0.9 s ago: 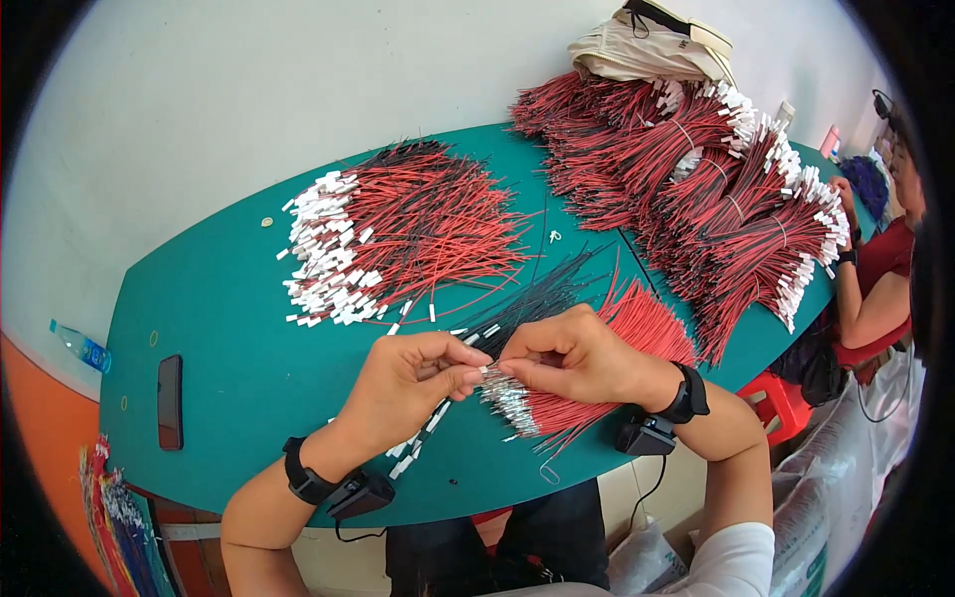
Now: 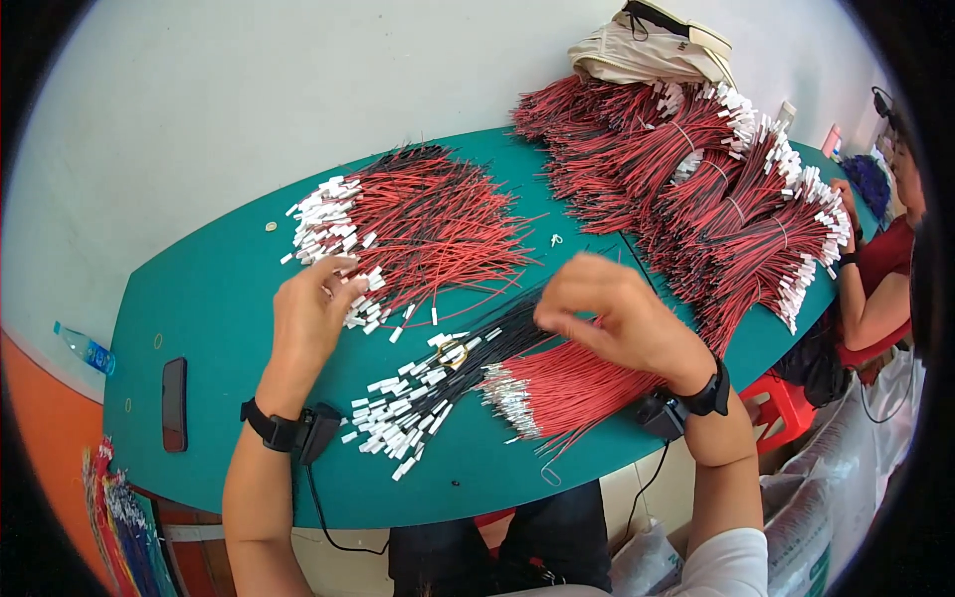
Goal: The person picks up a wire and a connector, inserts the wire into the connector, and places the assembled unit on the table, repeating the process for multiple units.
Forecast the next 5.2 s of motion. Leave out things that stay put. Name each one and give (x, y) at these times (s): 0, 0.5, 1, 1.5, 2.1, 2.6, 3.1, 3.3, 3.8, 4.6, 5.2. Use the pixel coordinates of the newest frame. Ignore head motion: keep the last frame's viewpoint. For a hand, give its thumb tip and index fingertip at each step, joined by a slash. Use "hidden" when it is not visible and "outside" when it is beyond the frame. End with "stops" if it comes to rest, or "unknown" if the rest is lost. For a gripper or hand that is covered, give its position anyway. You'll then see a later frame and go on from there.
black wire with white connector: hidden (399, 366) (453, 348) (469, 351) (473, 357) (475, 357) (476, 357) (479, 360) (492, 361) hidden hidden
red wire with metal terminal: hidden (527, 374) (500, 355) (499, 347) (497, 353) (496, 353) (497, 356) (494, 357) (504, 358) hidden hidden
red wire with metal terminal: hidden hidden hidden hidden hidden hidden hidden hidden hidden (539, 374) (518, 358)
left hand: (359, 290)/(358, 279) (397, 374)/(394, 363) (449, 355)/(444, 347) (464, 358)/(461, 349) (469, 371)/(467, 358) unknown
right hand: (554, 315)/(550, 302) (543, 381)/(537, 372) (514, 358)/(514, 352) (515, 352)/(518, 346) (514, 362)/(515, 355) (511, 357)/(514, 350) (509, 362)/(514, 355) (508, 364)/(511, 356) (515, 368)/(517, 361) (549, 375)/(547, 364) (535, 370)/(536, 363)

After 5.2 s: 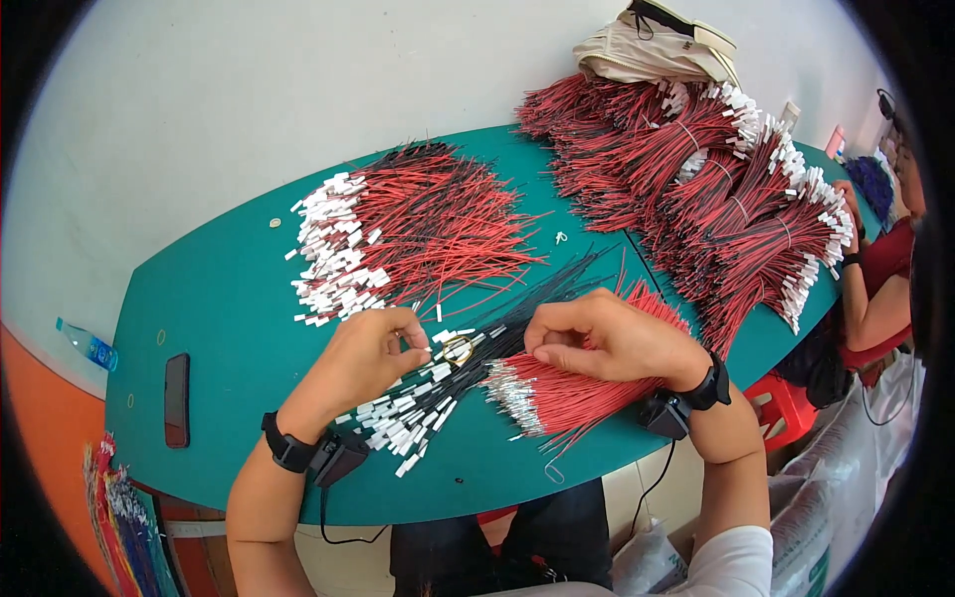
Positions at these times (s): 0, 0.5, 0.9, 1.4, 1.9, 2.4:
black wire with white connector: (428, 351) (472, 356) (479, 352) (476, 354) (479, 355) (493, 359)
red wire with metal terminal: (530, 352) (523, 354) (510, 349) (507, 349) (510, 349) (515, 354)
left hand: (422, 364)/(418, 355) (468, 359)/(468, 353) (472, 352)/(476, 350) (468, 354)/(475, 350) (472, 354)/(479, 350) (485, 358)/(491, 353)
right hand: (546, 365)/(547, 357) (534, 364)/(532, 357) (529, 355)/(526, 344) (525, 354)/(523, 347) (528, 356)/(529, 348) (532, 361)/(535, 356)

